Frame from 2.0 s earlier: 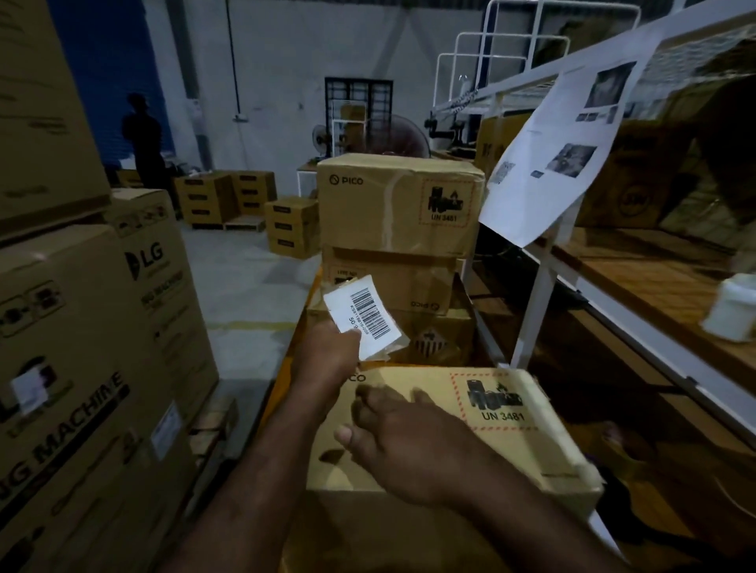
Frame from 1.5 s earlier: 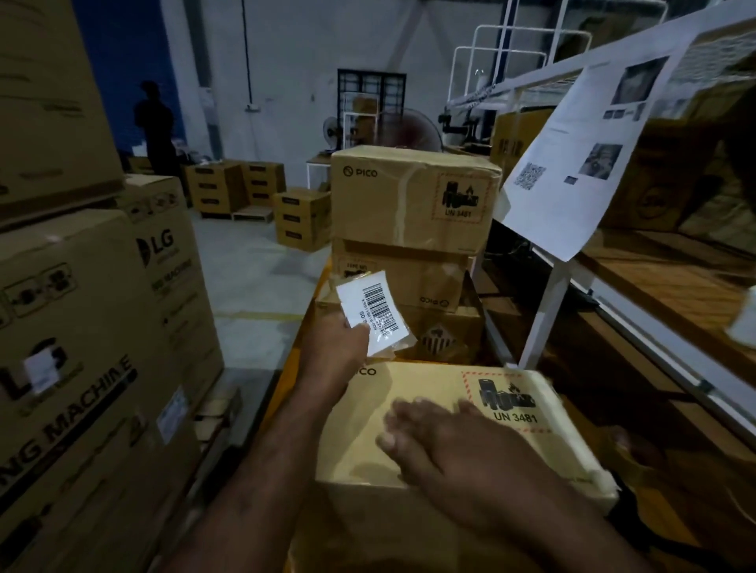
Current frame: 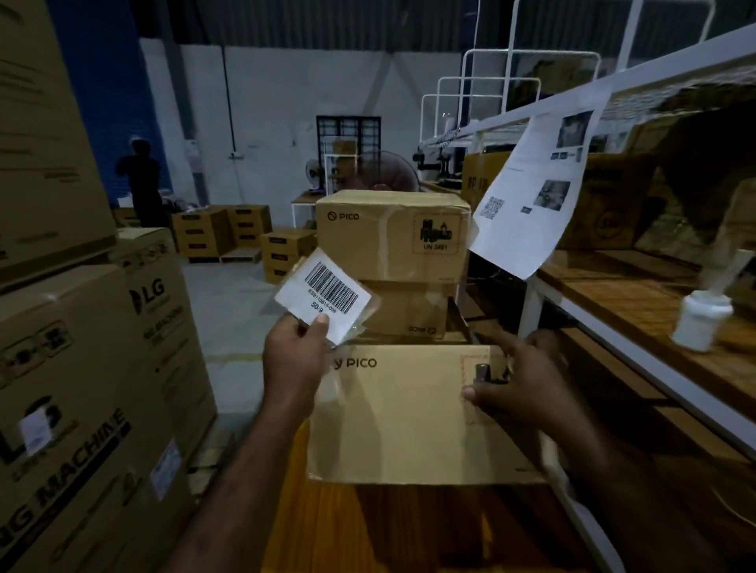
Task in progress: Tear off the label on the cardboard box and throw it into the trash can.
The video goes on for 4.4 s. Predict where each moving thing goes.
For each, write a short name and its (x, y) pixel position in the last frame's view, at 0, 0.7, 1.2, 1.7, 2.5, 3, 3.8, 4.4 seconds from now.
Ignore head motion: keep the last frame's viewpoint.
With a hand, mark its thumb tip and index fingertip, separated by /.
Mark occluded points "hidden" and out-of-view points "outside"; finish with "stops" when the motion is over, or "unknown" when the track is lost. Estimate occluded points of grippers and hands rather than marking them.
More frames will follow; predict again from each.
PICO cardboard box: (419, 413) (400, 399) (386, 410) (386, 410) hidden hidden hidden hidden
white barcode label: (324, 295) (344, 360) (319, 407) outside hidden hidden hidden hidden
left hand: (320, 319)/(322, 311) (342, 377)/(342, 372) (313, 425)/(319, 428) outside unknown
right hand: (470, 391)/(486, 332) (449, 416)/(458, 393) (342, 395)/(344, 398) outside unknown

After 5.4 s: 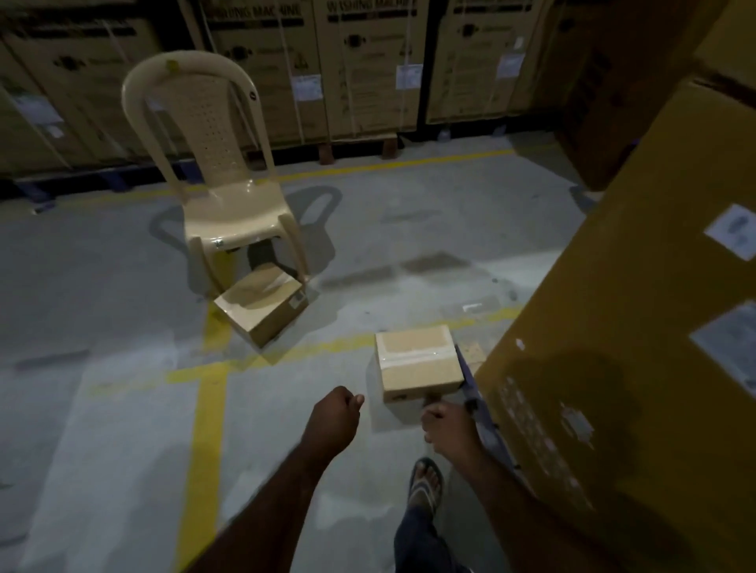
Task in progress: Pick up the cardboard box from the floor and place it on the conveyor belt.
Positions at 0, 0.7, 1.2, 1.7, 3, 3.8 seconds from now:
PICO cardboard box: (418, 363) (418, 363) (418, 363) (418, 358) (302, 182) (63, 489)
white barcode label: hidden hidden (389, 305) (389, 326) (258, 178) outside
left hand: (360, 396)/(354, 413) (396, 270)/(390, 285) (383, 310)/(377, 323) (379, 336)/(377, 338) (253, 176)/(243, 201) outside
right hand: (425, 419)/(426, 431) (437, 310)/(441, 312) unknown

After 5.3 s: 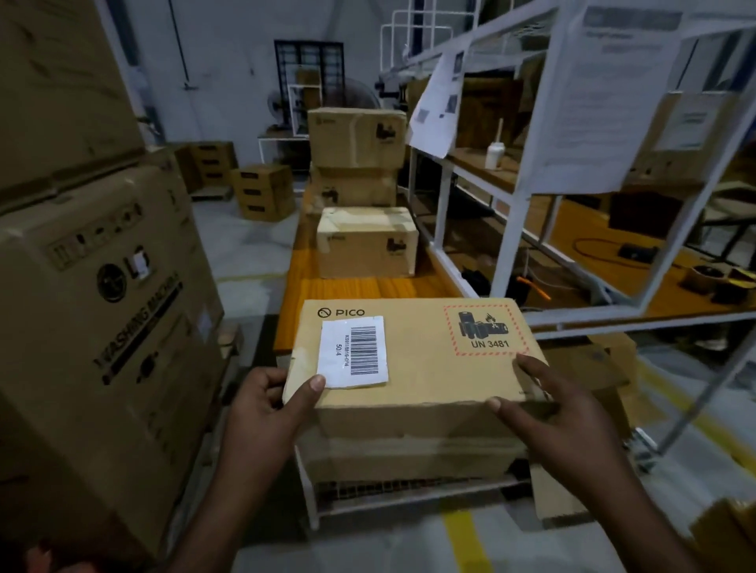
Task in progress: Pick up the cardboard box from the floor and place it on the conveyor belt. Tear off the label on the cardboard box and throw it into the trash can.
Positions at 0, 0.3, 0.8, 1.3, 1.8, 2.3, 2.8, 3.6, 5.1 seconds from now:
PICO cardboard box: (413, 388) (396, 292) (390, 250) (396, 246) stops
white barcode label: (353, 352) (348, 260) (356, 224) (357, 221) (359, 231) (359, 232) (358, 227) (357, 225) (358, 213)
left hand: (321, 381)/(304, 377) (322, 273)/(311, 277) (339, 227)/(333, 227) (335, 221)/(329, 226) (354, 213)/(356, 198) (356, 213)/(360, 206) (356, 213)/(356, 203) (350, 217)/(347, 194) (352, 208)/(356, 197)
right hand: (492, 399)/(517, 350) (442, 283)/(465, 259) (427, 238)/(438, 226) (372, 182)/(375, 185) (356, 209)/(359, 208) (353, 209)/(355, 201) (354, 208)/(357, 209) (360, 220)/(361, 216) (361, 214)/(358, 210)

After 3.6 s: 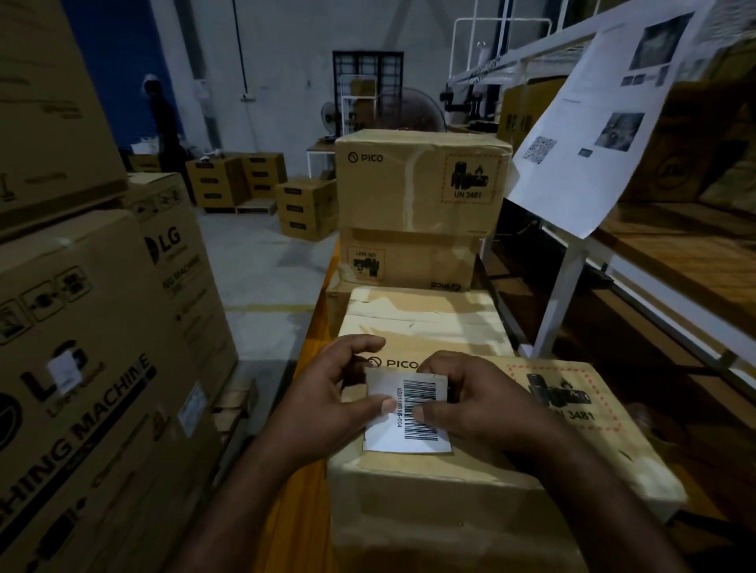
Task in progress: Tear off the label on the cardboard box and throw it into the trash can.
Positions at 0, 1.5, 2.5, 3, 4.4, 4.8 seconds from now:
white barcode label: (406, 411) (410, 408) (350, 305) (354, 305) (343, 309) (353, 308)
left hand: (391, 401)/(387, 343) (395, 410)/(409, 389) (358, 326)/(346, 312) (361, 327)/(352, 314) (357, 326)/(347, 308) (367, 326)/(357, 309)
right hand: (413, 409)/(416, 401) (419, 427)/(411, 410) (383, 370)/(398, 366) (383, 366)/(398, 362) (380, 446)/(373, 409) (369, 412)/(378, 404)

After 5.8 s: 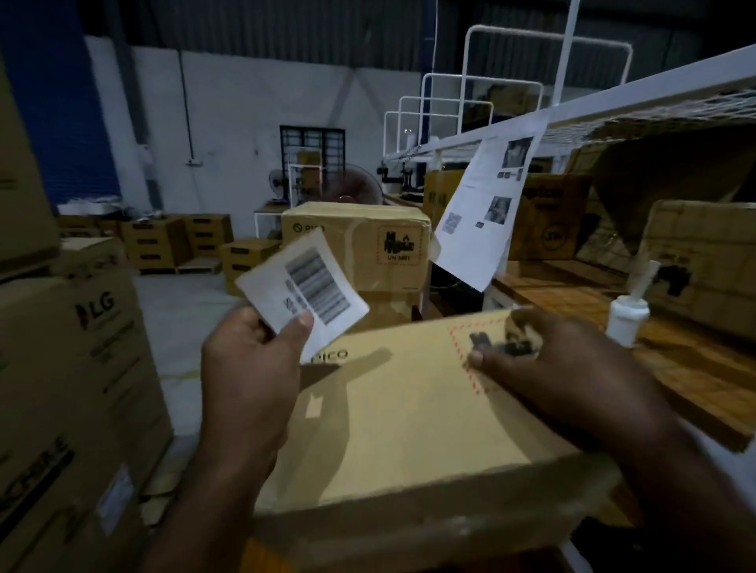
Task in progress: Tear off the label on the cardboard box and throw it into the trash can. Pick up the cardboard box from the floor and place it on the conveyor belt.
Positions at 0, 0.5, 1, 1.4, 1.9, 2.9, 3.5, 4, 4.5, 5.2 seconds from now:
PICO cardboard box: (431, 443) (387, 318) (379, 352) (387, 353) (387, 353) hidden hidden hidden hidden hidden
white barcode label: (302, 294) (272, 234) (310, 334) (332, 381) (229, 480) hidden hidden hidden hidden hidden
left hand: (304, 310)/(300, 299) (272, 253)/(242, 235) (302, 345)/(297, 332) (317, 389)/(315, 366) (178, 519)/(161, 488) unknown
right hand: (470, 353)/(500, 310) (459, 300)/(505, 227) (442, 381)/(461, 331) (377, 366)/(389, 330) (262, 438)/(253, 435) unknown

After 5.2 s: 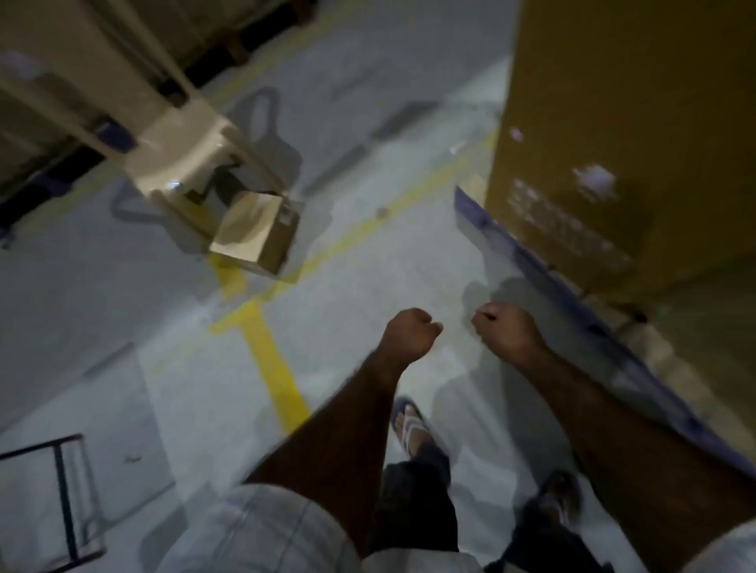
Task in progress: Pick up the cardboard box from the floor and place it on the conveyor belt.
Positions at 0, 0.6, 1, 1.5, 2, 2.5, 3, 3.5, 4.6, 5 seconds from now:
scuffed PICO cardboard box: (254, 233) (254, 233) (254, 233) (254, 233) (250, 228) (232, 214) (151, 211) (52, 293) hidden hidden
white barcode label: (285, 217) (285, 217) (285, 217) (271, 208) (255, 197) (236, 185) (126, 157) outside hidden hidden
left hand: (442, 326)/(432, 329) (184, 248)/(188, 261) (165, 206)/(173, 219) (172, 189)/(180, 204) (260, 245)/(260, 254) (200, 225)/(195, 240) (72, 226)/(62, 260) outside unknown
right hand: (474, 318)/(478, 335) (215, 219)/(228, 229) (205, 170)/(219, 178) (215, 152)/(225, 160) (271, 207)/(279, 200) (220, 177)/(225, 177) (89, 155)/(107, 165) outside unknown

